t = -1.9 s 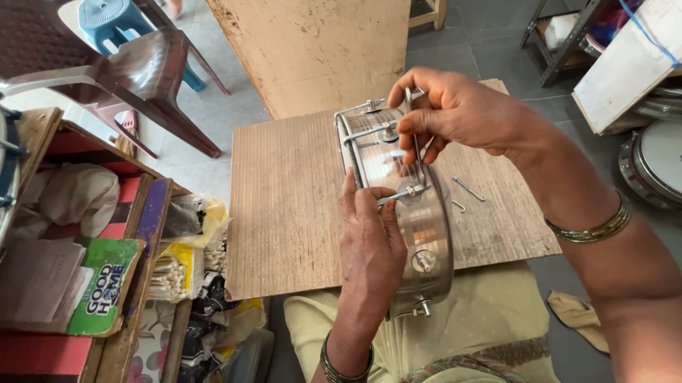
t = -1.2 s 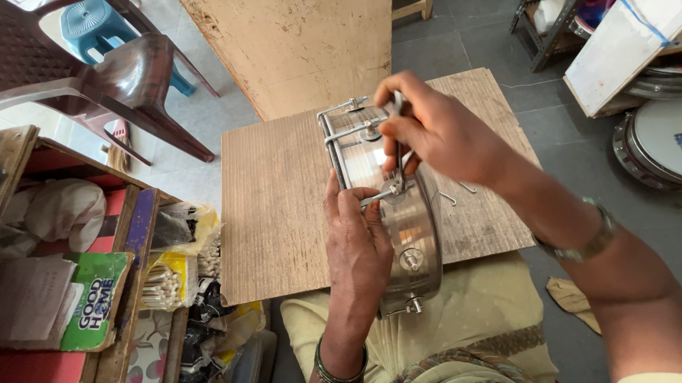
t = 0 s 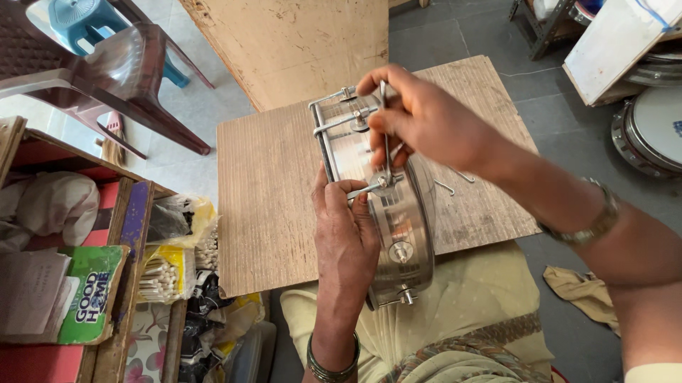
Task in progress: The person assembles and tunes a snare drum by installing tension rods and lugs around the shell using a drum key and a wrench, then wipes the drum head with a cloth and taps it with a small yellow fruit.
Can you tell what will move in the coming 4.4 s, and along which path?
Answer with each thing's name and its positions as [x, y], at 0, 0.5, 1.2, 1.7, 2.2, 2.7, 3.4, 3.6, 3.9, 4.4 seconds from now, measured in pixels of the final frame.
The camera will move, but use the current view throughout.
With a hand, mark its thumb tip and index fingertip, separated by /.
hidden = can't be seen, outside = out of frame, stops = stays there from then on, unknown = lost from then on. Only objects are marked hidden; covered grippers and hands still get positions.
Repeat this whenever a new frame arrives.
steel snare drum: [379, 202] [374, 197] [379, 199] [371, 208] [375, 209] [371, 211] [371, 212] [368, 214] [369, 214] [370, 208]
open-ended steel wrench: [386, 133] [451, 162] [460, 178] [462, 182] [480, 183] stops
left hand: [361, 192]/[358, 185] [357, 189]/[356, 183] [364, 193]/[356, 180] [363, 197]/[331, 188] [364, 200]/[337, 190] [355, 200]/[330, 190] [357, 202]/[330, 192] [354, 201]/[325, 192] [353, 204]/[326, 193] [355, 199]/[326, 187]
right hand: [377, 115]/[366, 97] [448, 169]/[464, 130] [464, 222]/[470, 223] [473, 176]/[460, 169] [435, 168]/[424, 150] [402, 188]/[387, 171] [398, 198]/[384, 169] [392, 194]/[389, 167] [392, 191]/[391, 168] [377, 210]/[379, 152]

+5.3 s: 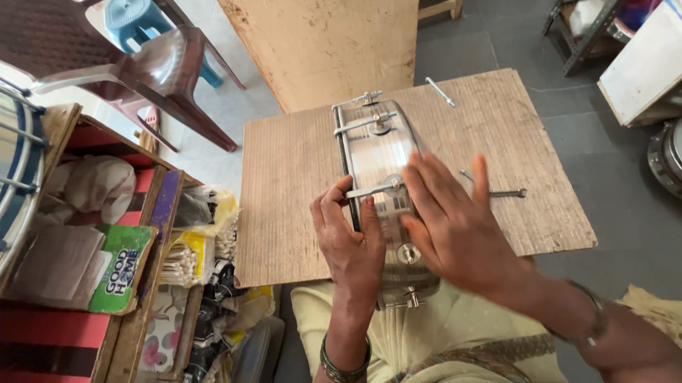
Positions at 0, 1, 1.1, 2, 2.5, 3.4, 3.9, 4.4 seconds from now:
steel snare drum: [386, 202] [394, 203] [393, 203] [395, 200] [396, 201] [405, 216] [396, 218] [404, 225]
open-ended steel wrench: [501, 194] [501, 194] [501, 194] [501, 194] [501, 194] [512, 207] [508, 212] hidden
hooked metal tension rod: [371, 190] [388, 190] [409, 180] [477, 124] [477, 196] stops
hooked metal tension rod: [364, 122] [364, 122] [364, 122] [364, 122] [364, 122] [364, 122] [368, 131] [368, 173]
left hand: [369, 197]/[348, 180] [372, 202]/[347, 179] [378, 202]/[351, 180] [375, 203]/[363, 191] [372, 207]/[362, 193] [382, 194]/[342, 161] [372, 138]/[362, 131] [370, 176]/[358, 167]
right hand: [403, 220]/[407, 169] [422, 189]/[412, 171] [434, 180]/[425, 162] [471, 135]/[465, 120] [516, 175]/[514, 172] [531, 211]/[526, 209] [521, 219]/[523, 213] [450, 277]/[440, 282]

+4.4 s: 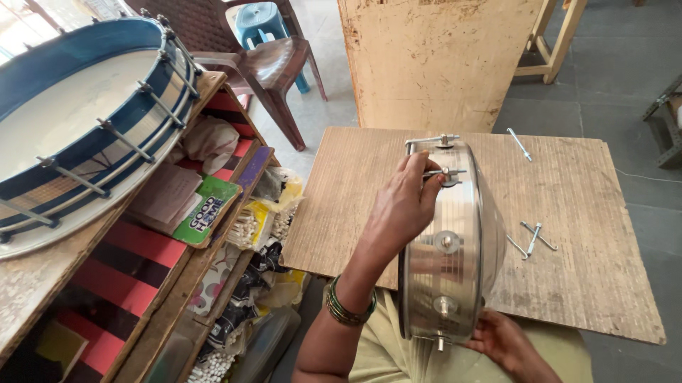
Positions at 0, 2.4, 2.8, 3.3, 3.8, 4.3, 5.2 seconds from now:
steel snare drum: [450, 239] [444, 202] [431, 192] [460, 199] [457, 200] [469, 202] [469, 205]
open-ended steel wrench: hidden hidden [509, 159] [533, 154] [491, 157] [515, 171] [459, 121]
hooked metal tension rod: [440, 172] hidden [484, 172] stops
left hand: [441, 175]/[431, 166] [471, 154]/[439, 115] [424, 145]/[396, 107] [460, 165]/[442, 119] [455, 162]/[444, 119] [461, 159]/[444, 116] [482, 164]/[468, 118]

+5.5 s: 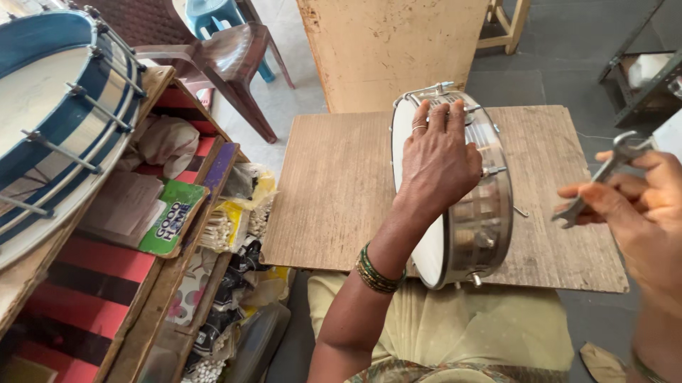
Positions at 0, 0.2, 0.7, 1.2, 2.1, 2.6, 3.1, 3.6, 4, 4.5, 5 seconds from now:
open-ended steel wrench: [599, 179] [560, 170] [518, 141] [502, 132] [479, 204] [527, 149] [477, 152] [468, 199] [523, 197] [473, 148] [519, 177]
left hand: [470, 149]/[454, 101] [467, 150]/[454, 103] [466, 154]/[449, 106] [468, 150]/[453, 106] [455, 111]/[455, 114] [444, 117]/[441, 114] [436, 131]/[435, 119] [432, 126]/[433, 115] [432, 125]/[431, 119] [433, 130]/[431, 120] [426, 123]/[425, 114]
right hand: [586, 187]/[596, 166] [569, 161]/[575, 158] [525, 111]/[527, 87] [495, 106]/[497, 93] [449, 243]/[470, 240] [551, 117]/[559, 109] [467, 107]/[472, 113] [460, 210]/[467, 207] [530, 202]/[548, 192] [464, 121]/[462, 119] [524, 177]/[539, 163]

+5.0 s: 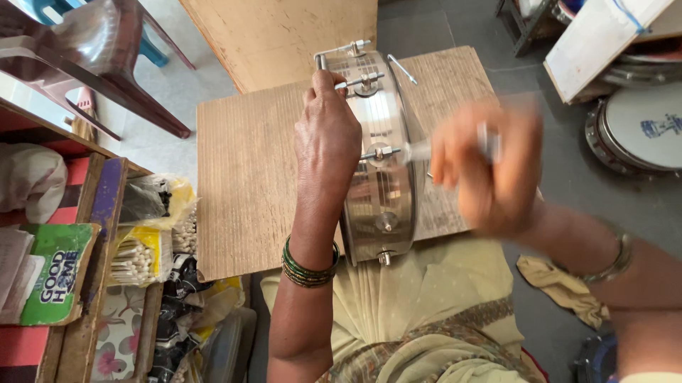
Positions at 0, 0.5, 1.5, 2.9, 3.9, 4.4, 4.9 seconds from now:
open-ended steel wrench: [445, 147] [392, 124] [380, 131] [460, 111] [444, 186] [401, 122] [464, 170]
left hand: [337, 95]/[335, 84] [342, 102]/[342, 91] [343, 100]/[344, 86] [346, 93]/[348, 79] [343, 99]/[348, 84] [347, 102]/[351, 82] [345, 99]/[351, 77]
right hand: [451, 146]/[463, 127] [381, 97]/[379, 90] [379, 130]/[376, 114] [446, 114]/[448, 92] [425, 173]/[424, 166] [387, 78]/[384, 77] [446, 163]/[461, 135]

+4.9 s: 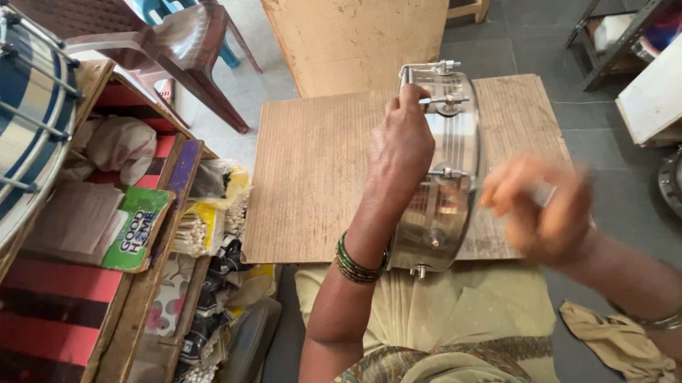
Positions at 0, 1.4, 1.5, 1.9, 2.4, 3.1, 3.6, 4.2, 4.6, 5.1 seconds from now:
open-ended steel wrench: [527, 191] hidden hidden hidden hidden [504, 177] [523, 184] [540, 159] [514, 160] [526, 179]
hooked metal tension rod: [445, 173] [440, 161] [441, 162] [438, 161] [434, 164] [437, 169] [479, 160] [480, 154] [455, 159] [477, 167]
left hand: [411, 114]/[419, 95] [408, 106]/[412, 87] [405, 108]/[411, 86] [405, 99]/[405, 88] [419, 100]/[419, 90] [423, 106]/[420, 92] [418, 102]/[415, 89] [417, 105]/[415, 92] [412, 103]/[410, 89] [416, 108]/[416, 95]
right hand: [509, 183]/[529, 158] [465, 185]/[456, 143] [468, 213]/[457, 165] [459, 214]/[455, 167] [460, 173]/[461, 153] [470, 170]/[464, 154] [511, 157]/[502, 159] [511, 149]/[503, 144] [482, 169]/[479, 151] [510, 173]/[510, 164]

